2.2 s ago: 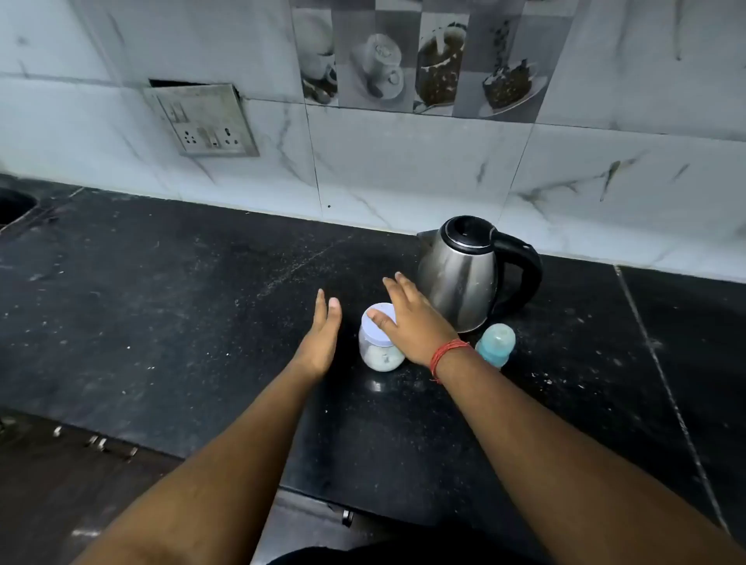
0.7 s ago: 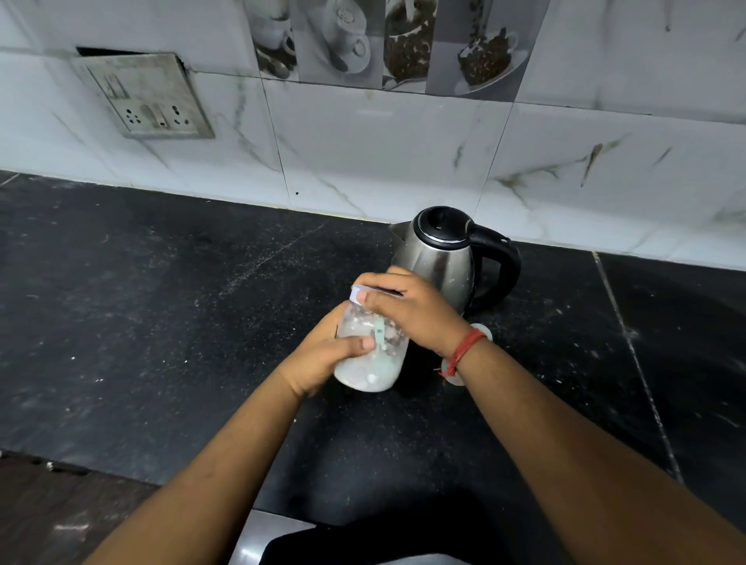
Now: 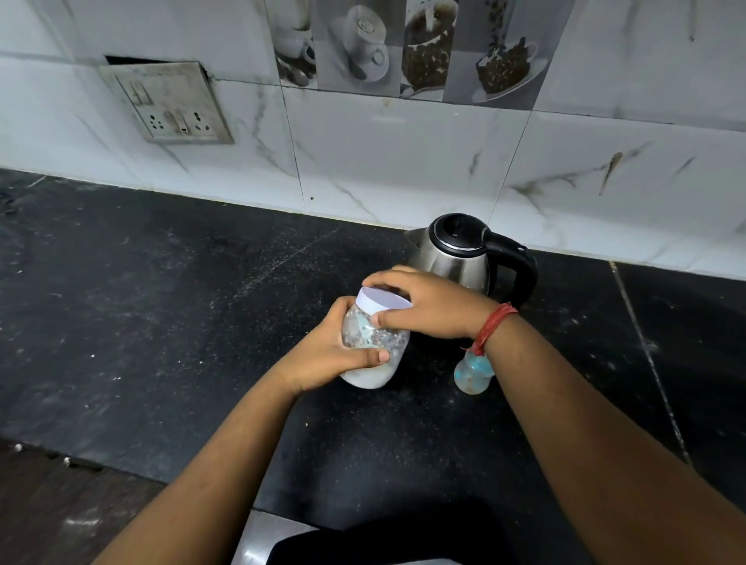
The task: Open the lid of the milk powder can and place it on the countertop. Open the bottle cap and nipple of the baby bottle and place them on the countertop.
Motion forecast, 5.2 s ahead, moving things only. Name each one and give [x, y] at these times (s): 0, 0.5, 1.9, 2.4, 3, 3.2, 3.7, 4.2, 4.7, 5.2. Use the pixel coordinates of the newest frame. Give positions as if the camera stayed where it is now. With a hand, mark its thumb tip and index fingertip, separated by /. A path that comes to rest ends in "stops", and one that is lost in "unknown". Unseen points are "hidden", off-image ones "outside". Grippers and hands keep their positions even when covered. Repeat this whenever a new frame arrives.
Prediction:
clear milk powder jar: [374, 346] [378, 342] [324, 325] [318, 339] stops
lavender jar lid: [384, 301] [390, 294] [384, 342] [373, 362] stops
clear baby bottle: [472, 376] [472, 376] [472, 376] [472, 376] [472, 376] [474, 377] [477, 379] [449, 366] [422, 362] [406, 370]
clear bottle cap: [492, 346] [492, 346] [492, 346] [492, 346] [492, 346] [492, 346] [488, 347] [481, 335] [461, 332] [483, 318]
bottle nipple with blue ring: [479, 362] [479, 362] [479, 362] [479, 362] [479, 362] [479, 362] [487, 359] [462, 348] [440, 347] [428, 335]
left hand: [388, 355]/[373, 306] [391, 351]/[376, 300] [347, 347]/[315, 298] [330, 371]/[309, 320] [341, 320]/[307, 260] [387, 318]/[358, 258] [471, 376]/[446, 314] [472, 373]/[466, 336] [447, 375]/[436, 341] [433, 362]/[429, 339]
right hand: [375, 318]/[360, 288] [375, 314]/[370, 274] [370, 355]/[392, 326] [374, 387]/[387, 358] [376, 353]/[389, 316] [405, 328]/[415, 297] [469, 364]/[488, 330] [458, 346]/[471, 328] [434, 318]/[447, 339] [475, 292]/[470, 305]

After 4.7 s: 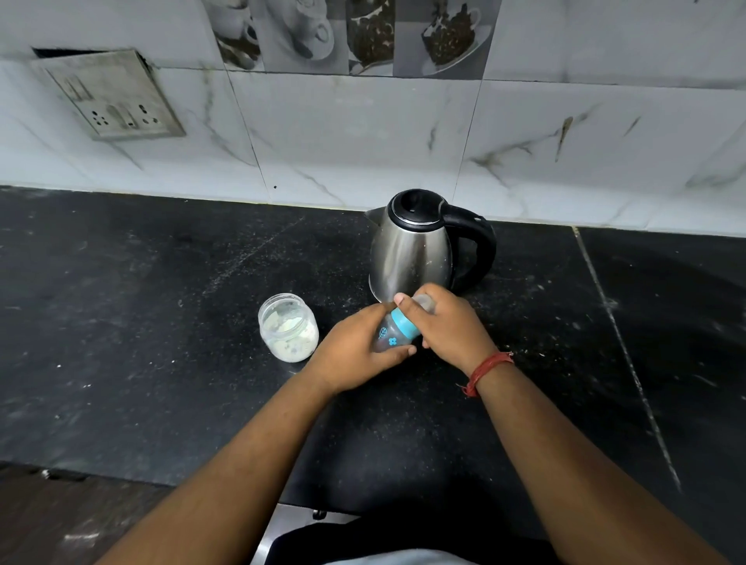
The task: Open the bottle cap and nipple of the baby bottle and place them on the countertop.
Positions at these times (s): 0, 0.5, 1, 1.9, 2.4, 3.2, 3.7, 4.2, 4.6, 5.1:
clear baby bottle: [389, 338] [373, 346] [366, 339] [374, 324] [387, 326] [400, 347] [387, 327] [385, 335] stops
clear bottle cap: [422, 304] [439, 288] [465, 323] [475, 355] stops
bottle nipple with blue ring: [406, 322] [392, 311] [375, 309] [390, 304] [409, 297] [416, 301] [401, 283] [398, 290] stops
left hand: [415, 348]/[403, 316] [399, 337]/[396, 316] [387, 339]/[379, 305] [397, 334]/[390, 300] [410, 333]/[397, 306] [426, 332]/[424, 332] [412, 314]/[408, 307] [406, 319]/[406, 319] [411, 325]/[404, 316] [408, 325]/[400, 313]
right hand: [398, 294]/[413, 314] [435, 265]/[432, 278] [453, 328]/[471, 298] [380, 315]/[395, 305] [383, 293]/[409, 304] [398, 287]/[422, 304] [397, 290]/[407, 261] [413, 296]/[406, 267] [404, 305]/[396, 286] [404, 303]/[395, 288]

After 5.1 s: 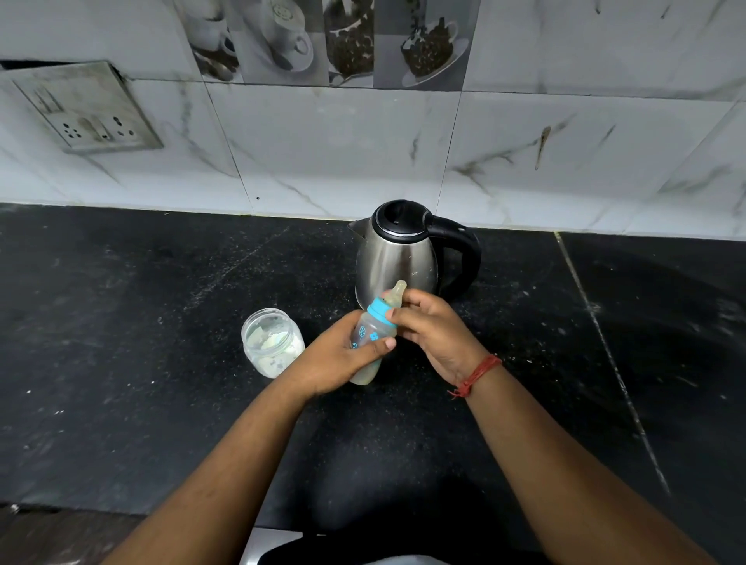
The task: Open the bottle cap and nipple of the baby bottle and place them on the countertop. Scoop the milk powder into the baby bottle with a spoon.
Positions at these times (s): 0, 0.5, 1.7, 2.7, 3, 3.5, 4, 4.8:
clear milk powder jar: [273, 343] [273, 343] [273, 343] [273, 343] [273, 343] [264, 345] [273, 336] [318, 321]
clear baby bottle: [369, 347] [372, 349] [385, 342] [369, 366] stops
bottle nipple with blue ring: [384, 308] [389, 310] [424, 354] [424, 366] stops
pale green measuring scoop: [275, 340] [275, 340] [275, 340] [275, 340] [272, 340] [269, 340] [272, 331] [294, 321]
left hand: [393, 338]/[385, 326] [395, 343]/[387, 330] [398, 358]/[390, 328] [364, 321]/[346, 284] [301, 309]/[278, 271] [280, 376]/[255, 315] [291, 365]/[263, 314] [325, 351]/[305, 303]
right hand: [388, 315]/[379, 301] [389, 313]/[381, 303] [419, 368]/[422, 329] [397, 347]/[399, 299] [335, 348]/[334, 300] [289, 367]/[283, 326] [324, 345]/[308, 309] [326, 364]/[321, 350]

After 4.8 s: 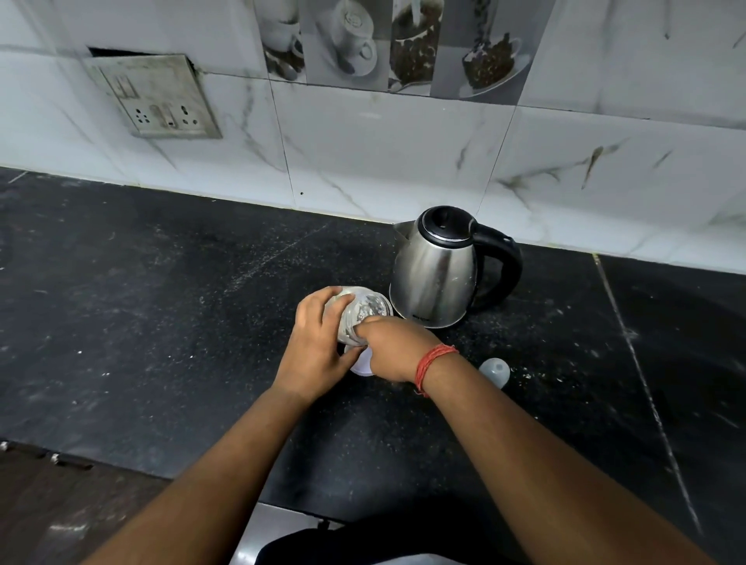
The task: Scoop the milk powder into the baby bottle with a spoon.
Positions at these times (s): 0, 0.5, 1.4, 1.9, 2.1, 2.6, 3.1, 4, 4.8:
clear milk powder jar: [359, 315] [347, 307] [348, 307] [347, 304] [344, 301] [320, 313] [307, 325] [306, 324] [316, 325]
pale green measuring scoop: [335, 312] [353, 307] [352, 305] [353, 306] [354, 305] [333, 306] [323, 313] [328, 302] [466, 314]
left hand: [360, 345]/[347, 296] [358, 335]/[329, 285] [359, 336]/[338, 286] [362, 334]/[335, 285] [358, 331]/[326, 281] [340, 337]/[308, 295] [324, 348]/[294, 307] [328, 341]/[277, 292] [437, 374]/[411, 316]
right hand: [361, 357]/[356, 343] [371, 318]/[352, 303] [369, 313]/[375, 311] [362, 312]/[360, 313] [369, 298]/[368, 303] [362, 302]/[358, 308] [349, 314]/[344, 319] [354, 306]/[349, 311] [494, 321]/[491, 323]

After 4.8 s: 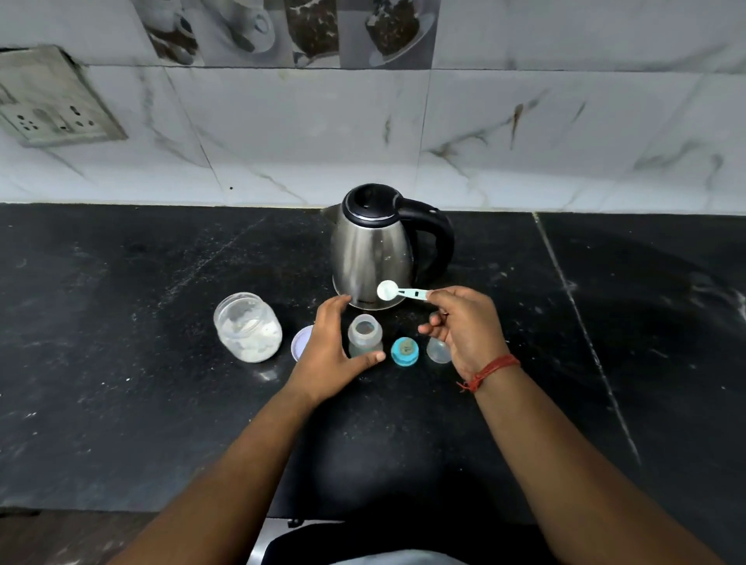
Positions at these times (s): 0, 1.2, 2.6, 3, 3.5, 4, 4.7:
clear baby bottle: [365, 339] [332, 309] [362, 329] [350, 334] [342, 331] [331, 329] [331, 329]
pale green measuring scoop: [401, 292] [352, 293] [386, 292] [367, 282] [294, 285] [242, 318] [242, 324]
left hand: [382, 356]/[351, 301] [355, 321]/[339, 286] [377, 343]/[364, 312] [366, 349]/[336, 295] [244, 297]/[218, 261] [192, 321]/[166, 284] [219, 308]/[194, 267]
right hand: [428, 295]/[424, 298] [368, 297]/[373, 301] [413, 300]/[407, 302] [396, 291]/[390, 294] [323, 290]/[317, 293] [246, 309]/[253, 311] [267, 274]/[262, 269]

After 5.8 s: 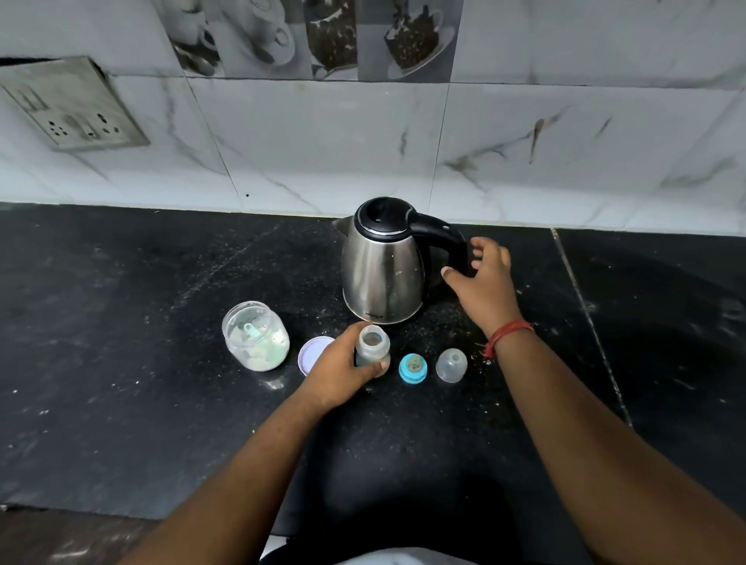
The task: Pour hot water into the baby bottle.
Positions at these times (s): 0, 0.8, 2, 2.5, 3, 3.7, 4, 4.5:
clear baby bottle: [372, 351] [338, 311] [303, 313] [301, 330] [301, 342] [306, 343] [306, 341] [308, 333]
steel electric kettle: [384, 263] [387, 272] [413, 336] [407, 356] [421, 355] [425, 359] [425, 355] [427, 344]
left hand: [383, 366]/[378, 333] [359, 320]/[345, 292] [331, 323]/[313, 281] [330, 337]/[311, 290] [328, 347]/[313, 301] [334, 349]/[318, 303] [334, 347]/[318, 301] [336, 341]/[321, 297]
right hand: [445, 267]/[469, 240] [433, 282]/[432, 268] [482, 307]/[485, 285] [474, 311]/[475, 293] [464, 298]/[462, 284] [460, 289]/[460, 279] [460, 283]/[457, 272] [462, 272]/[458, 260]

